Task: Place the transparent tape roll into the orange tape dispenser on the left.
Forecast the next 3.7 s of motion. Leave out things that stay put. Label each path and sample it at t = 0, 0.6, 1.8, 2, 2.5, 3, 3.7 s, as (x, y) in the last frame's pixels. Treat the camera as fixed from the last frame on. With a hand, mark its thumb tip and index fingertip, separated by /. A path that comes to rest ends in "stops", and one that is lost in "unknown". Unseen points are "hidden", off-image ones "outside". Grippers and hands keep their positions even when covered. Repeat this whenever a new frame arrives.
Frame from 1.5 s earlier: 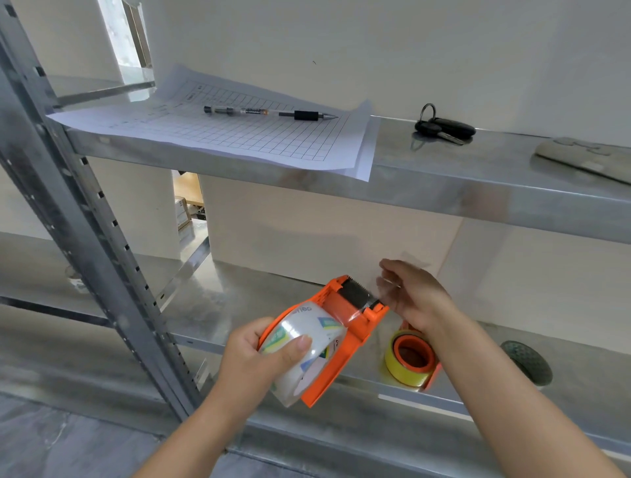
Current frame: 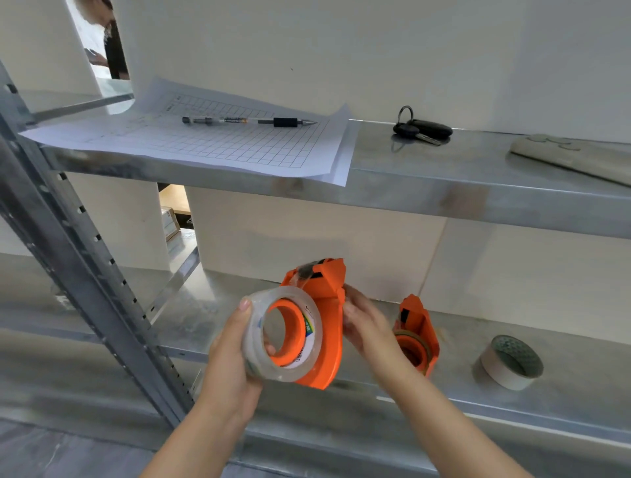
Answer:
orange tape dispenser with clear tape roll: (299, 327) (323, 331) (316, 322) (316, 322) (316, 322) hidden hidden
whitish tape roll with green patterned core: (512, 362) (512, 362) (512, 362) (512, 362) (583, 362) outside outside
left hand: (248, 302)/(276, 314) (281, 314)/(303, 325) (474, 346)/(471, 304) (533, 384)/(501, 333) (598, 389)/(573, 350) outside outside
right hand: (332, 305)/(323, 288) (334, 334)/(337, 307) (519, 339)/(548, 322) (546, 407)/(576, 390) (593, 379)/(593, 357) outside outside

